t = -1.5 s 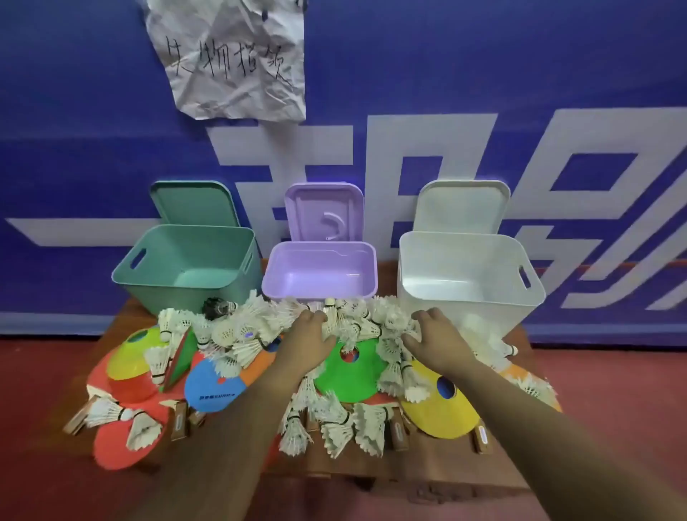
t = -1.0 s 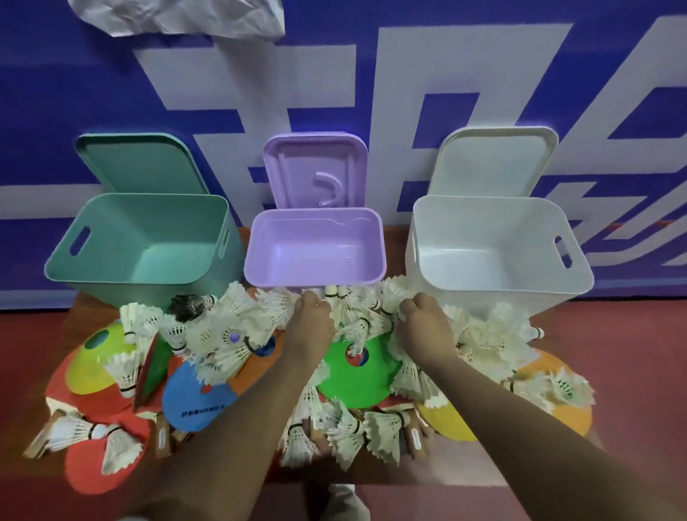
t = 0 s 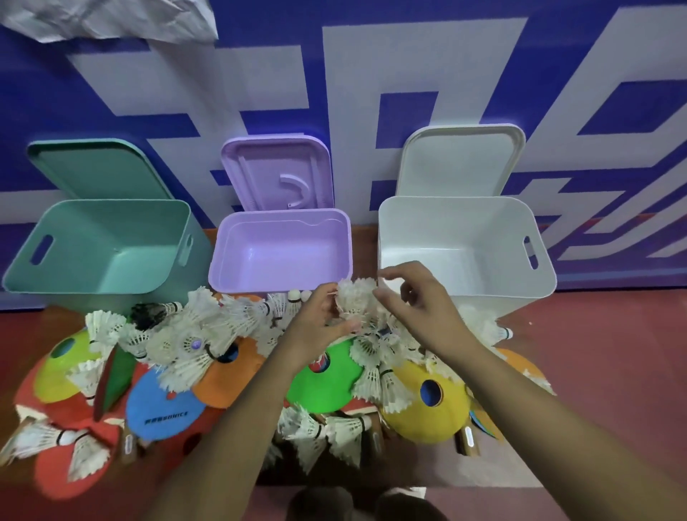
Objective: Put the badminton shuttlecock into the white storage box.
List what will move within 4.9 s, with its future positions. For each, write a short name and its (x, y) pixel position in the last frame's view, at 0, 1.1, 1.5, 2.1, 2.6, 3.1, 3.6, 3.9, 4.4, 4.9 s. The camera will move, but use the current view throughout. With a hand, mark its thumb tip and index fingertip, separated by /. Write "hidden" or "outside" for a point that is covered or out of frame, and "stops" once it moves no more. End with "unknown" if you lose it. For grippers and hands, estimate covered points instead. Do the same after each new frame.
white shuttlecock: (352, 306) (412, 269) (431, 270) (415, 287) (415, 287) (415, 287) (415, 287) (415, 287) (415, 287) hidden
white shuttlecock: (357, 293) (436, 257) (451, 268) (463, 277) stops
white shuttlecock: hidden hidden (446, 337) (446, 337) (441, 330) (434, 262) hidden hidden hidden hidden
white shuttlecock: hidden hidden (475, 350) (470, 350) (467, 350) (491, 278) hidden hidden hidden hidden
white shuttlecock: hidden hidden hidden hidden hidden (466, 341) (466, 341) (466, 341) (469, 341) (482, 260)
white shuttlecock: hidden hidden hidden hidden hidden (503, 355) (503, 355) (503, 355) (495, 356) (530, 275)
left hand: (361, 322)/(350, 287) (428, 286)/(415, 248) (435, 280)/(430, 261) (446, 332)/(443, 320) (439, 344)/(437, 340) (422, 256)/(426, 255) (433, 270)/(430, 259) (435, 347)/(436, 341) (466, 347)/(458, 343) (463, 267)/(458, 263)
right hand: (379, 289)/(378, 278) (460, 256)/(462, 264) (464, 261)/(470, 271) (489, 322)/(490, 320) (472, 366)/(473, 368) (520, 279)/(518, 289) (493, 280)/(488, 281) (496, 348)/(494, 340) (503, 360)/(509, 370) (541, 275)/(540, 284)

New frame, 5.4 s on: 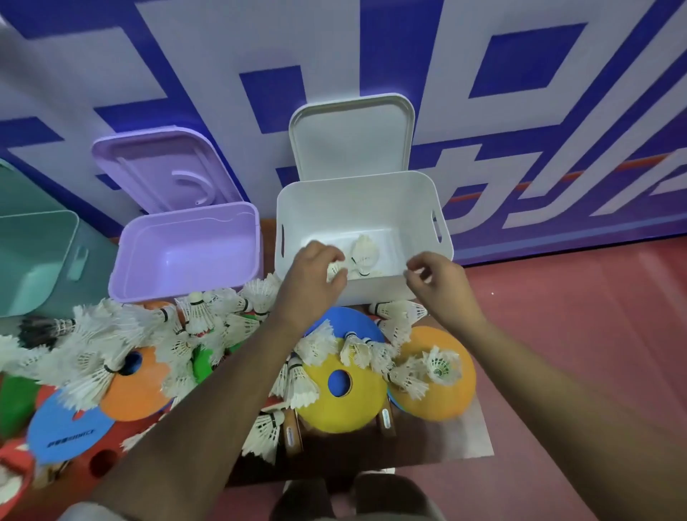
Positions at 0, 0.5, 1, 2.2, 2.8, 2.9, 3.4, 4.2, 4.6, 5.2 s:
white shuttlecock: (408, 377) (413, 382) (402, 344) hidden hidden hidden hidden hidden hidden hidden
white shuttlecock: (317, 344) (317, 344) (317, 344) (317, 344) (301, 339) (286, 322) (297, 233) hidden hidden hidden
white shuttlecock: (355, 350) hidden hidden (358, 357) (339, 351) (326, 344) (319, 234) hidden hidden hidden
white shuttlecock: hidden hidden hidden hidden hidden hidden (286, 316) (295, 314) (287, 311) (301, 247)
white shuttlecock: hidden hidden hidden hidden hidden (312, 343) (312, 343) (313, 338) (314, 325) (341, 241)
left hand: (344, 270)/(341, 261) (407, 393)/(418, 367) (401, 363)/(401, 358) (311, 348)/(304, 328) (279, 327)/(280, 330) (270, 312)/(272, 313) (277, 223)/(282, 217) (282, 330)/(289, 317) (277, 317)/(279, 315) (292, 246)/(292, 237)
right hand: (408, 272)/(409, 268) (442, 390)/(446, 365) (446, 371)/(442, 364) (365, 358)/(370, 344) (360, 335)/(362, 334) (354, 324)/(354, 325) (353, 228)/(355, 221) (324, 346)/(331, 343) (329, 330)/(337, 336) (356, 243)/(358, 246)

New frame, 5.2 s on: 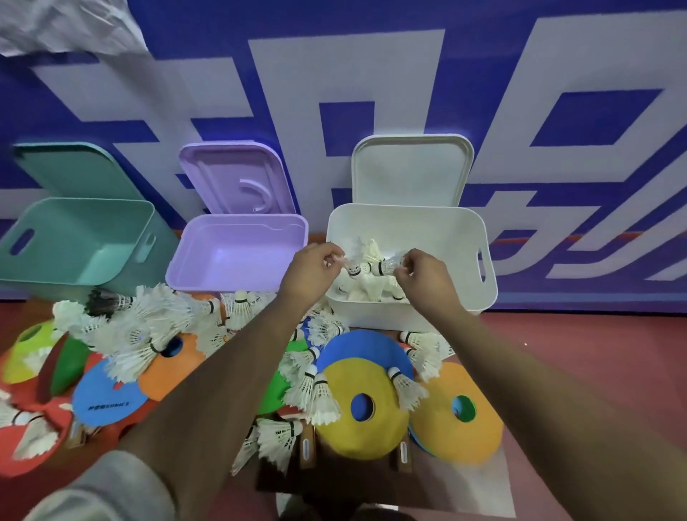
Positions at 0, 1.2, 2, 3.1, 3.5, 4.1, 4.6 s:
white shuttlecock: hidden (187, 314) (215, 252) hidden hidden hidden hidden
white shuttlecock: hidden (256, 310) (272, 271) hidden hidden hidden hidden
white shuttlecock: hidden hidden hidden (286, 305) (287, 305) (279, 273) (362, 271)
white shuttlecock: hidden hidden (319, 329) (319, 329) (321, 325) (316, 306) (397, 282)
left hand: (340, 262)/(341, 254) (181, 312)/(186, 295) (190, 260)/(196, 258) (272, 310)/(278, 302) (268, 312)/(282, 305) (267, 281)/(274, 282) (349, 275)/(359, 259)
right hand: (402, 269)/(403, 272) (258, 313)/(266, 297) (291, 261)/(284, 262) (318, 334)/(322, 323) (341, 348)/(331, 333) (331, 318)/(328, 319) (414, 288)/(408, 276)

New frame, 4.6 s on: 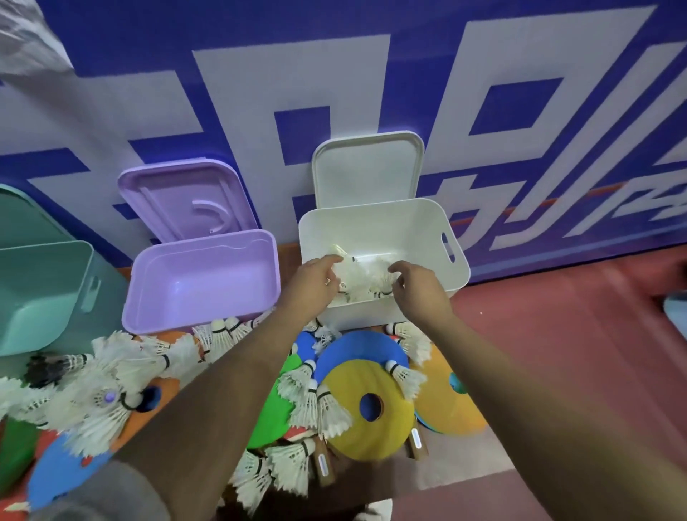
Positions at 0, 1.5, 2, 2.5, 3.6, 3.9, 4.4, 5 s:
white shuttlecock: (296, 380) (287, 352) (348, 258) hidden hidden hidden hidden hidden
white shuttlecock: (332, 413) (355, 353) (386, 255) (401, 260) stops
white shuttlecock: (407, 378) (407, 378) (407, 378) (407, 378) (398, 358) (369, 295) (361, 262) hidden
white shuttlecock: hidden hidden (418, 348) (418, 348) (427, 337) (425, 311) (421, 282) (420, 280)
left hand: (336, 279)/(342, 262) (277, 335)/(281, 333) (330, 251)/(334, 250) (391, 337)/(394, 335) (393, 370)/(388, 348) (369, 313)/(361, 293) (372, 267)/(353, 250) (419, 343)/(416, 322)
right hand: (400, 280)/(391, 270) (327, 382)/(350, 352) (383, 261)/(403, 242) (442, 322)/(445, 313) (445, 337)/(450, 350) (456, 308)/(457, 318) (439, 268)/(434, 276) (459, 328)/(468, 326)

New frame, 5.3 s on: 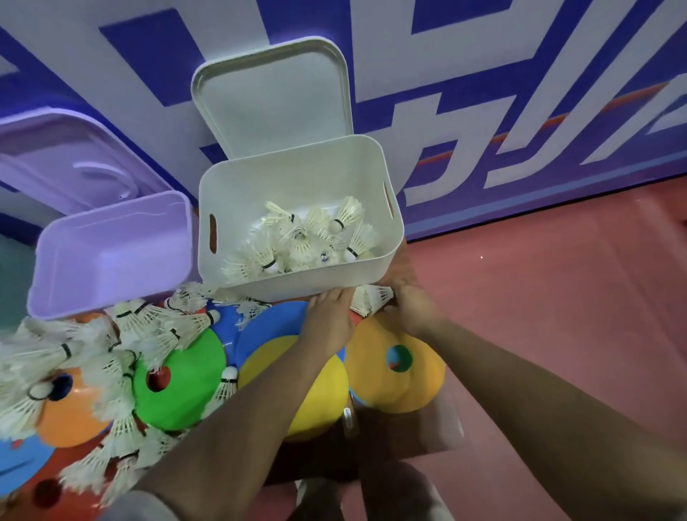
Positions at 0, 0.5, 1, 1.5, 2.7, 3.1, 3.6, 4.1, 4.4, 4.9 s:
white shuttlecock: (357, 301) (357, 310) (320, 298) (261, 221) hidden hidden hidden hidden hidden hidden
white shuttlecock: (377, 298) (374, 304) (371, 295) (315, 218) hidden hidden hidden hidden hidden hidden
white shuttlecock: hidden hidden hidden hidden (40, 360) (67, 349) (39, 266) (182, 240) hidden hidden
white shuttlecock: hidden hidden hidden hidden (118, 340) (167, 328) (146, 260) hidden hidden hidden
left hand: (349, 313)/(351, 282) (351, 321)/(351, 296) (322, 320)/(318, 283) (270, 229)/(246, 215) (39, 382)/(39, 338) (54, 362)/(65, 335) (35, 253)/(45, 251) (171, 223)/(177, 213) (154, 320)/(157, 317) (128, 346)/(114, 315)
right hand: (389, 307)/(378, 288) (389, 303)/(381, 295) (381, 308)/(383, 292) (325, 229)/(340, 224) (105, 356)/(120, 322) (173, 351)/(173, 337) (154, 245)/(156, 246) (243, 252)/(263, 231) (227, 325)/(237, 304) (199, 342)/(201, 313)

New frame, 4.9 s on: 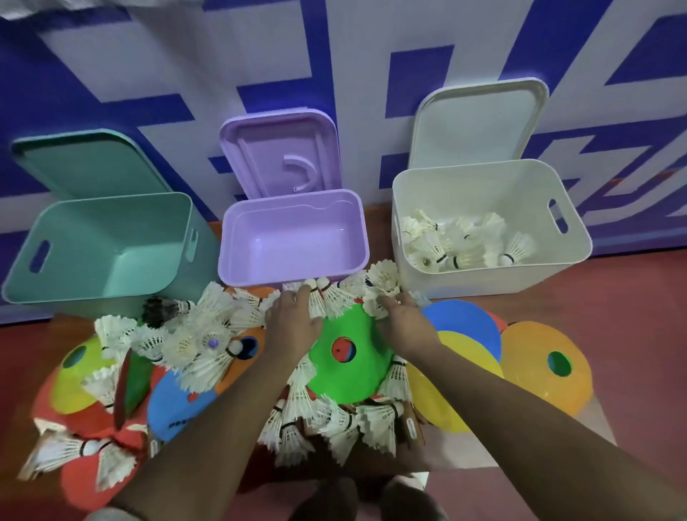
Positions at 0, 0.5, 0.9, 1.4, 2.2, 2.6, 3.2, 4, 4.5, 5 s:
white shuttlecock: (315, 300) (314, 298) (337, 260) (447, 210) hidden hidden hidden hidden hidden hidden
white shuttlecock: (377, 303) (377, 296) (400, 257) (514, 232) hidden hidden hidden hidden hidden hidden
white shuttlecock: hidden hidden hidden hidden (290, 318) (286, 313) (282, 272) (458, 211) hidden hidden
white shuttlecock: (334, 297) (334, 297) (334, 297) (334, 297) (334, 297) (330, 296) (343, 270) (521, 225) hidden hidden
left hand: (319, 316)/(305, 288) (320, 299)/(306, 292) (345, 265)/(334, 250) (466, 211)/(445, 203) (281, 294)/(280, 291) (282, 323)/(281, 302) (279, 284)/(277, 286) (470, 214)/(448, 187) (307, 263)/(307, 256) (265, 366)/(265, 360)
right hand: (386, 322)/(380, 297) (379, 312)/(385, 304) (397, 281)/(404, 272) (506, 248)/(510, 239) (345, 291)/(349, 271) (325, 305)/(339, 297) (334, 283)/(352, 270) (516, 229)/(530, 220) (395, 265)/(400, 250) (312, 346)/(319, 320)

